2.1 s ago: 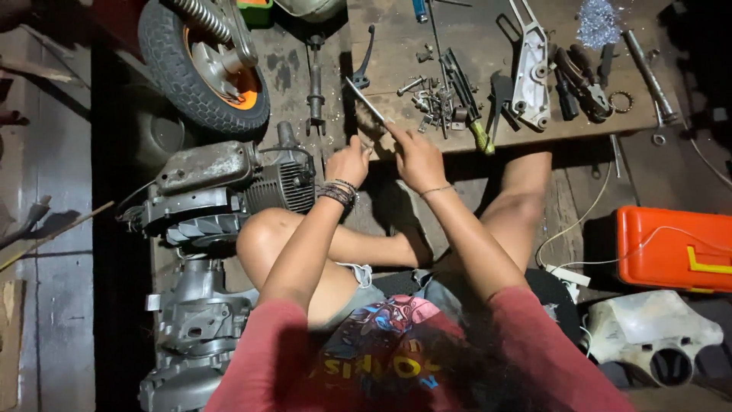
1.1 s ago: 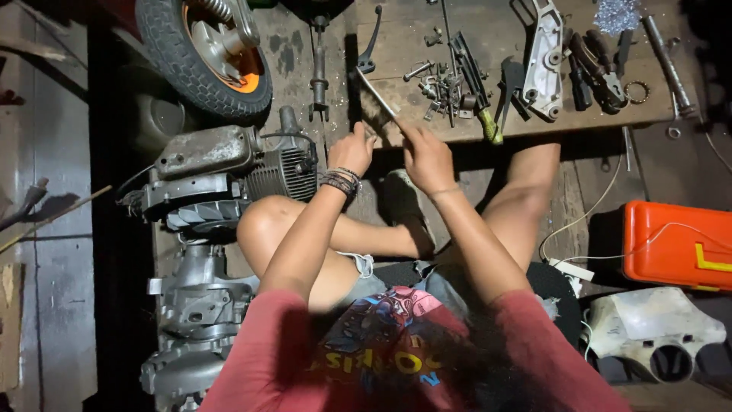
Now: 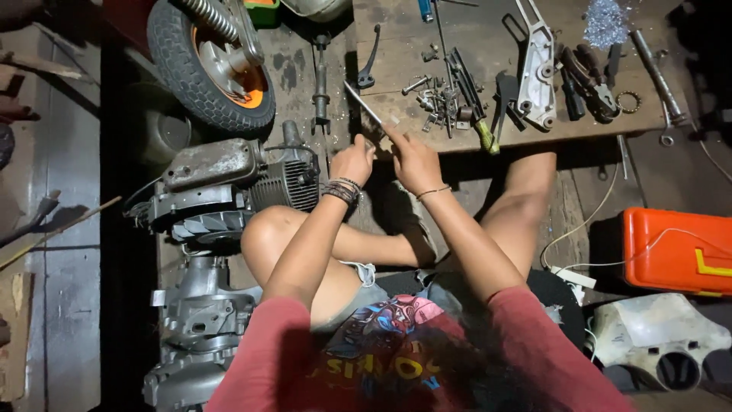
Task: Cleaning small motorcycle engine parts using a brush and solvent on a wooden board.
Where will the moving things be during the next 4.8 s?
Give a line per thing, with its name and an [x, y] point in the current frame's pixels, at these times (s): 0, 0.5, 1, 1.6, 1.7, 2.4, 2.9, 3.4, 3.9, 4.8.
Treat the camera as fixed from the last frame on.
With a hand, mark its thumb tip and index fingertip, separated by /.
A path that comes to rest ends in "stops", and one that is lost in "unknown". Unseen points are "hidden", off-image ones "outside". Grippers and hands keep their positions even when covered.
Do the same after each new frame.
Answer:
wire brush: [368, 112] [373, 114] [380, 110] [373, 107] [372, 112] [387, 141] [383, 129] [371, 119] [367, 110] [388, 150]
right hand: [398, 150]/[385, 127] [401, 153]/[389, 128] [407, 155]/[396, 129] [402, 155]/[392, 126] [399, 153]/[387, 129] [417, 183]/[403, 154] [408, 169]/[396, 142] [400, 156]/[386, 133] [394, 150]/[383, 127] [420, 192]/[407, 163]

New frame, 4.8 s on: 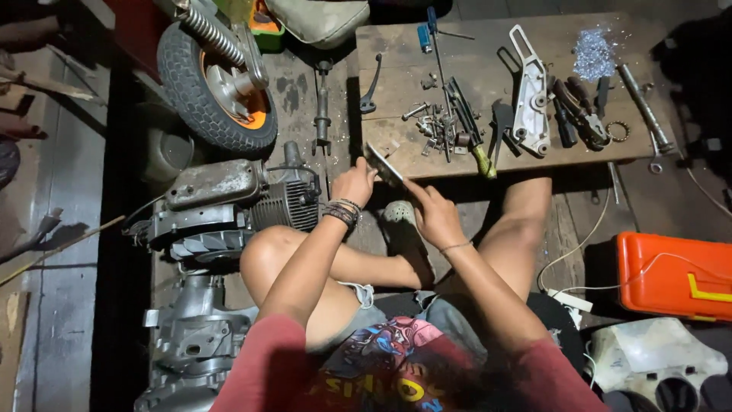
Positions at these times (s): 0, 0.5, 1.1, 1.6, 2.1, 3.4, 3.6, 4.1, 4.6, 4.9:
wire brush: [388, 169] [389, 168] [390, 163] [398, 160] [383, 159] [391, 159] [369, 127] [374, 134] [387, 140] [389, 157]
right hand: [419, 210]/[406, 183] [423, 205]/[407, 181] [419, 201]/[408, 178] [426, 204]/[414, 175] [410, 199]/[398, 172] [421, 200]/[409, 175] [395, 172]/[385, 145] [399, 176]/[389, 151] [416, 185]/[405, 157] [419, 200]/[406, 172]

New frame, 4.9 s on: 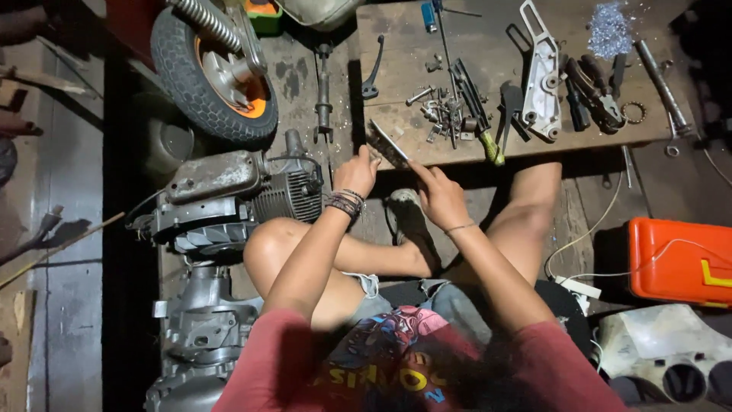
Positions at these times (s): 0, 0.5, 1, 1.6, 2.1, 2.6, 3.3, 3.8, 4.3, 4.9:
wire brush: [393, 148] [390, 136] [381, 132] [386, 142] [374, 131] [372, 122] [387, 146] [382, 128] [380, 119] [383, 108]
left hand: [377, 160]/[363, 158] [377, 161]/[364, 160] [376, 160]/[363, 158] [376, 161]/[363, 157] [376, 159]/[363, 157] [376, 159]/[364, 157] [377, 160]/[365, 158] [376, 159]/[364, 158] [376, 160]/[363, 158] [379, 146]/[364, 143]
right hand: [424, 191]/[411, 163] [417, 179]/[404, 153] [409, 176]/[396, 147] [414, 183]/[401, 155] [404, 173]/[391, 146] [401, 163]/[387, 138] [417, 187]/[402, 160] [408, 171]/[396, 146] [407, 164]/[397, 140] [409, 143]/[399, 120]

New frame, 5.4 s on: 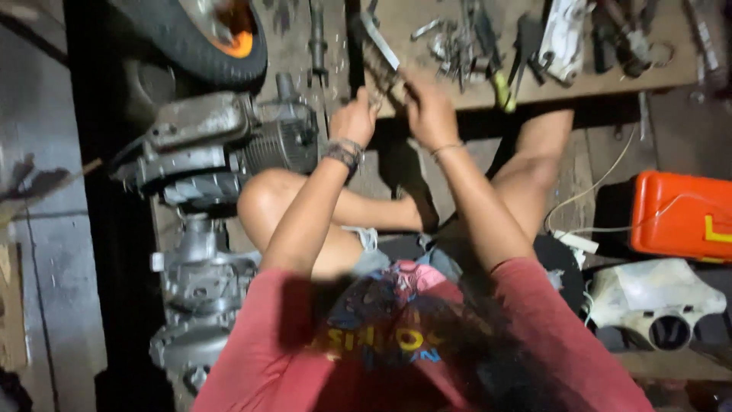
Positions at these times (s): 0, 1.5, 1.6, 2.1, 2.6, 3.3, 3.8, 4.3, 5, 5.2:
wire brush: [383, 50] [381, 90] [368, 80] [373, 84] [397, 82] [376, 69] [384, 76] [393, 78] [378, 85] [396, 116]
small metal engine part: [375, 103] [378, 121] stops
left hand: [373, 108]/[362, 100] [377, 122]/[365, 119] [371, 123]/[363, 113] [375, 121]/[362, 115] stops
right hand: [413, 101]/[402, 71] [411, 148]/[398, 113] [400, 131]/[385, 99] [404, 134]/[388, 104] [423, 134]/[413, 106] [405, 116]/[398, 91] [414, 119]/[405, 95] [418, 125]/[412, 101] [408, 130]/[398, 106] [427, 159]/[416, 136]

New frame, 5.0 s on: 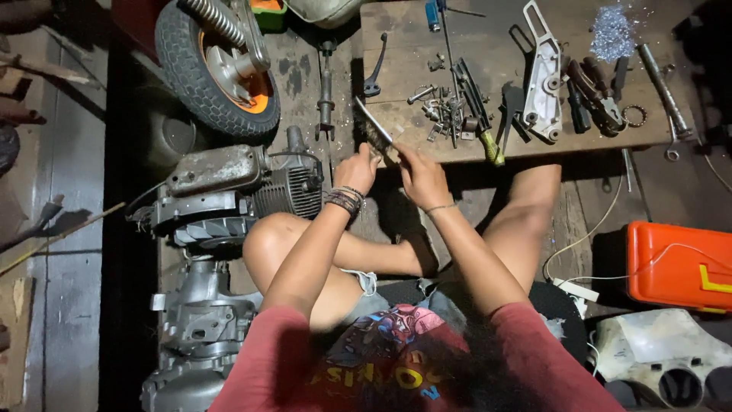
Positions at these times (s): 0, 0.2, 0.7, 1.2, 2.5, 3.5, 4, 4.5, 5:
wire brush: [376, 127] [393, 154] [393, 146] [386, 147] [395, 141] [400, 144] [387, 141] [377, 134] [375, 132]
right hand: [404, 167]/[395, 145] [423, 193]/[412, 172] [423, 191]/[412, 165] [419, 191]/[407, 164] [424, 182]/[413, 159] [427, 190]/[417, 163] [418, 186]/[402, 158] [404, 180]/[391, 154] [404, 178]/[391, 151]

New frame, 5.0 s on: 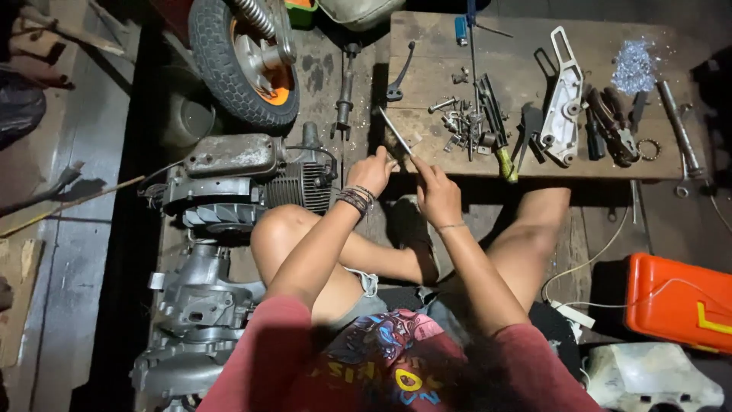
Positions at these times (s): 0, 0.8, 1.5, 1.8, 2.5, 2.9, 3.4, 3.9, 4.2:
wire brush: [398, 137] [415, 155] [403, 123] [411, 151] [418, 144] [415, 151] [414, 141] [404, 130] [425, 143]
right hand: [420, 186]/[411, 157] [440, 201]/[431, 176] [424, 170]/[418, 147] [435, 193]/[427, 173] [439, 186]/[434, 166] [437, 196]/[431, 175] [433, 185]/[426, 163] [425, 174]/[420, 153] [444, 185]/[440, 167]

